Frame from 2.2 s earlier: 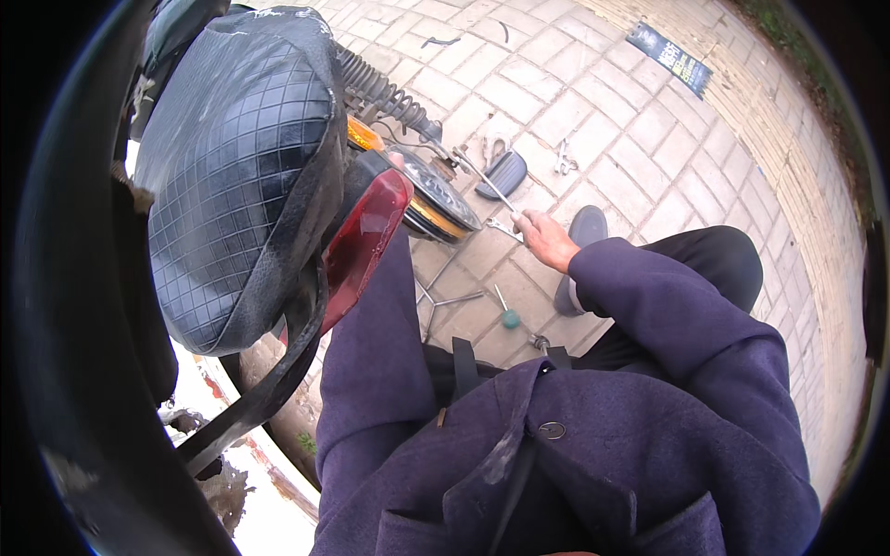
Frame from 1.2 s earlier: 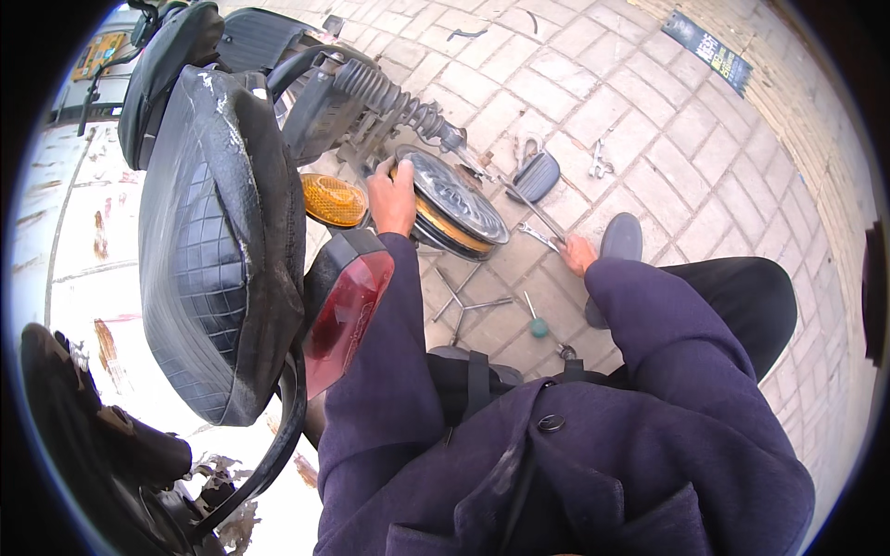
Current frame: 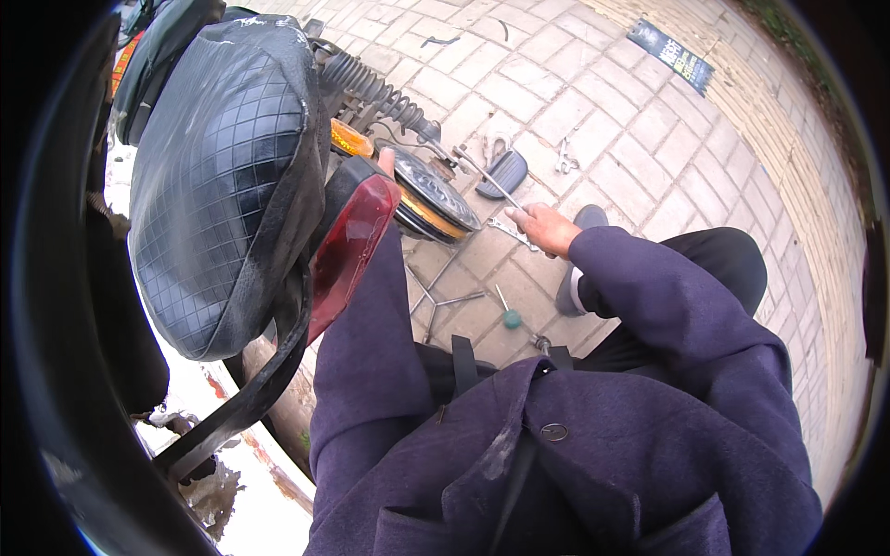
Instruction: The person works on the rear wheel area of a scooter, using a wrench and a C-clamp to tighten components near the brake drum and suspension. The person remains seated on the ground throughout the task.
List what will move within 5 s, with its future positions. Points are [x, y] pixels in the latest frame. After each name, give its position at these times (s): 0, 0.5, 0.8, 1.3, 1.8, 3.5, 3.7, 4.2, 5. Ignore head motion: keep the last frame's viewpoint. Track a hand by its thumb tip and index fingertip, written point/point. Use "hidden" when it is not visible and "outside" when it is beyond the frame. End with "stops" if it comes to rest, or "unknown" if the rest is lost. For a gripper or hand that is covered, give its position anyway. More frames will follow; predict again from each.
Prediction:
long silver wrench: [492, 183] [496, 170] [504, 192] [521, 228] [511, 264] stops
left hand: [385, 155]/[371, 156] [381, 154]/[371, 152] [379, 153]/[371, 153] [376, 202]/[369, 189] [293, 279]/[297, 257] [273, 325]/[282, 309] [257, 327]/[269, 307] [311, 320]/[331, 311] [333, 413]/[345, 408]
right hand: [508, 209]/[528, 235] [527, 193]/[533, 192] [528, 224]/[534, 228] [519, 229]/[531, 231] [465, 149]/[474, 147] [73, 192]/[96, 122] unknown

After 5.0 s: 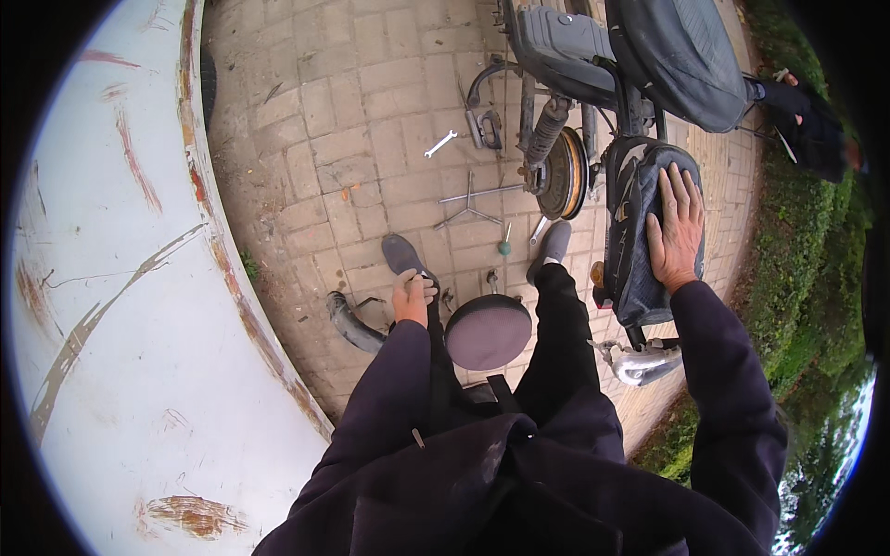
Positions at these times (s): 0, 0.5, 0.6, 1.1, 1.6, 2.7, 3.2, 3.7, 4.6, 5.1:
round padded stool: [488, 332] [488, 332] [488, 332] [488, 332] [488, 332] hidden hidden [467, 268] [346, 172] [365, 142]
left hand: [416, 276]/[415, 271] [384, 293]/[382, 286] [374, 290]/[371, 282] [400, 172]/[396, 165] [441, 77]/[443, 72] [531, 123]/[556, 129] [385, 134]/[399, 133] [410, 127]/[406, 118] [416, 183]/[423, 175] [526, 144]/[531, 137]
right hand: [651, 215]/[664, 169] [647, 213]/[659, 169] [647, 213]/[660, 168] [634, 224]/[645, 175] [559, 255]/[583, 236] [456, 354]/[435, 339] unknown

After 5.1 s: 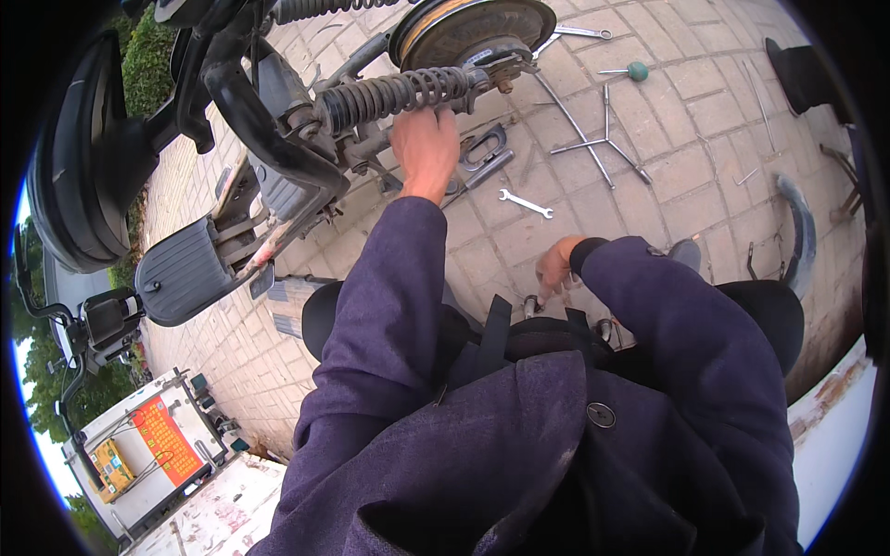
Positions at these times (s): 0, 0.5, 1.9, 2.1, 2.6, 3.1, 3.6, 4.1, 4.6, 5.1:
left hand: [452, 109]/[443, 106] [466, 72]/[467, 62] [410, 100]/[404, 91] [405, 114]/[400, 105] [384, 132]/[383, 125] [377, 134]/[377, 126] [409, 123]/[408, 115] [437, 107]/[435, 106] [441, 108]/[442, 108] [435, 103]/[437, 105]
right hand: [550, 295]/[555, 287] [528, 239]/[532, 242] [550, 44]/[547, 49] outside [571, 14]/[560, 19] [524, 136]/[526, 129] [489, 121]/[485, 114] [469, 128]/[473, 118] stops

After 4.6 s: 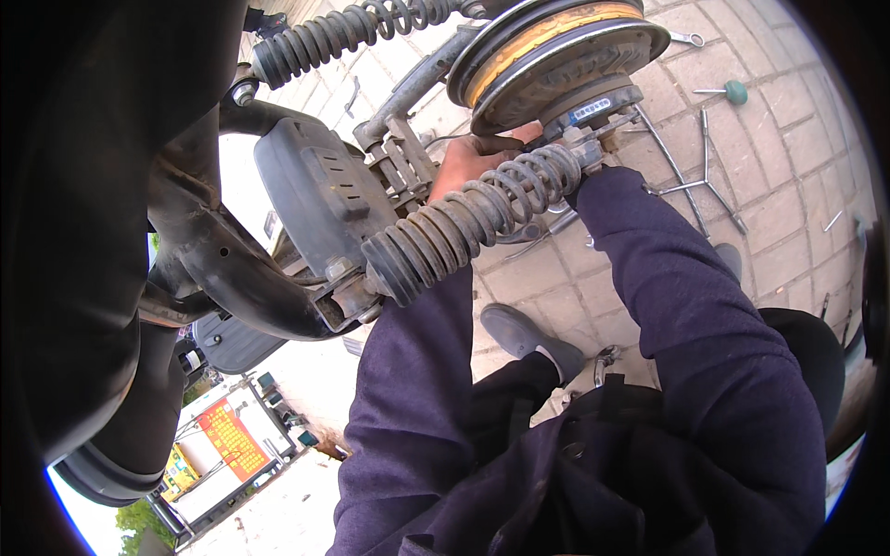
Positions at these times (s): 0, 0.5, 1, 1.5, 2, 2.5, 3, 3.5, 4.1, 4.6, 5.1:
left hand: [520, 155]/[520, 150] [511, 145]/[511, 142] [478, 136]/[473, 129] [475, 126]/[468, 119] [466, 144]/[459, 135] [475, 140]/[467, 130] [472, 147]/[464, 136] [470, 135]/[463, 125] [503, 112]/[506, 114] [503, 110]/[512, 109] [489, 118]/[495, 122]
right hand: [546, 146]/[548, 135] [550, 148]/[551, 138] [562, 171]/[557, 173] [533, 165]/[525, 158] [556, 200]/[551, 203] [588, 355]/[589, 358] [595, 384]/[588, 389] [584, 409]/[581, 410] [578, 404]/[579, 404] [593, 233]/[588, 226] [537, 163]/[532, 156]

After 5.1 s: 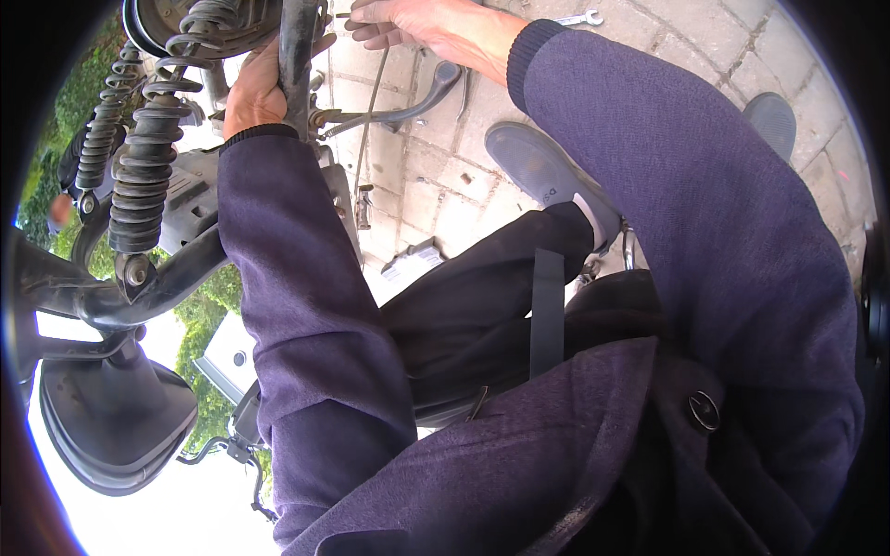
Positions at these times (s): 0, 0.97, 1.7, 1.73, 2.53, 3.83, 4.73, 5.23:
left hand: [290, 26]/[308, 22] [288, 32]/[301, 27] [291, 33]/[308, 29] [291, 34]/[308, 29] [288, 33]/[303, 29] [280, 27]/[305, 19] [294, 32]/[292, 13] [296, 30]/[297, 14]
right hand: [353, 11]/[350, 12] [322, 18]/[324, 20] [329, 14]/[333, 14] [330, 13]/[335, 13] [331, 16]/[337, 18] [339, 9]/[339, 19] [336, 22]/[348, 24] [336, 24]/[349, 21]

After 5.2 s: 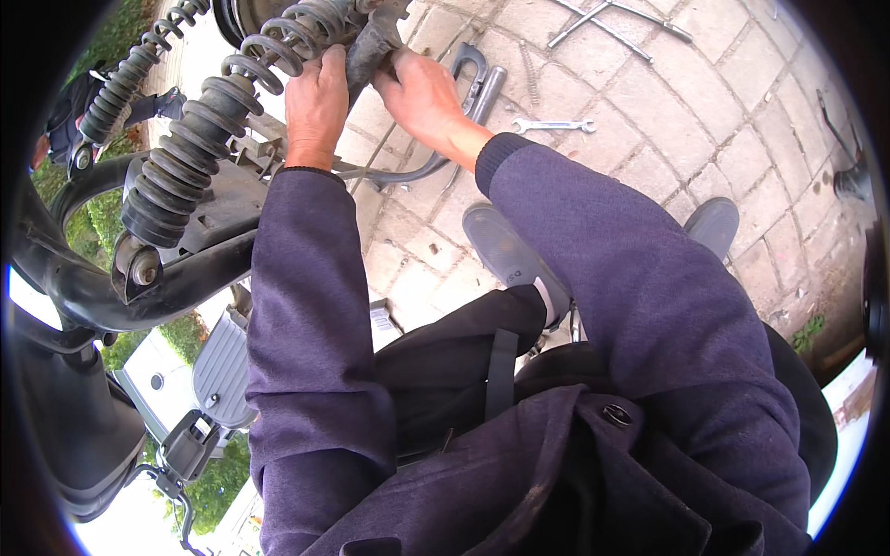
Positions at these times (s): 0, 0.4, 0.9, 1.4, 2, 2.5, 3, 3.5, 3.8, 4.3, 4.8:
Y-shaped socket wrench: [609, 4] [609, 4] [609, 4] [609, 4] [609, 4] [609, 4] [609, 4] [609, 4] [609, 4] [640, 67] [503, 120]
left hand: [336, 64]/[342, 48] [339, 65]/[344, 51] [337, 56]/[345, 49] [340, 68]/[344, 55] [338, 58]/[336, 62] [336, 61]/[337, 55] [336, 64]/[339, 53] [343, 59]/[343, 53] [334, 64]/[339, 61] [335, 46]/[336, 55] [330, 44]/[343, 53]
right hand: [377, 73]/[385, 74] [379, 66]/[365, 88] [376, 68]/[369, 90] [380, 70]/[368, 91] [381, 71]/[366, 93] [380, 66]/[367, 84] [378, 68]/[379, 79] [472, 48]/[479, 43] [610, 21]/[601, 6] [635, 11]/[641, 6] [465, 94]/[455, 96]

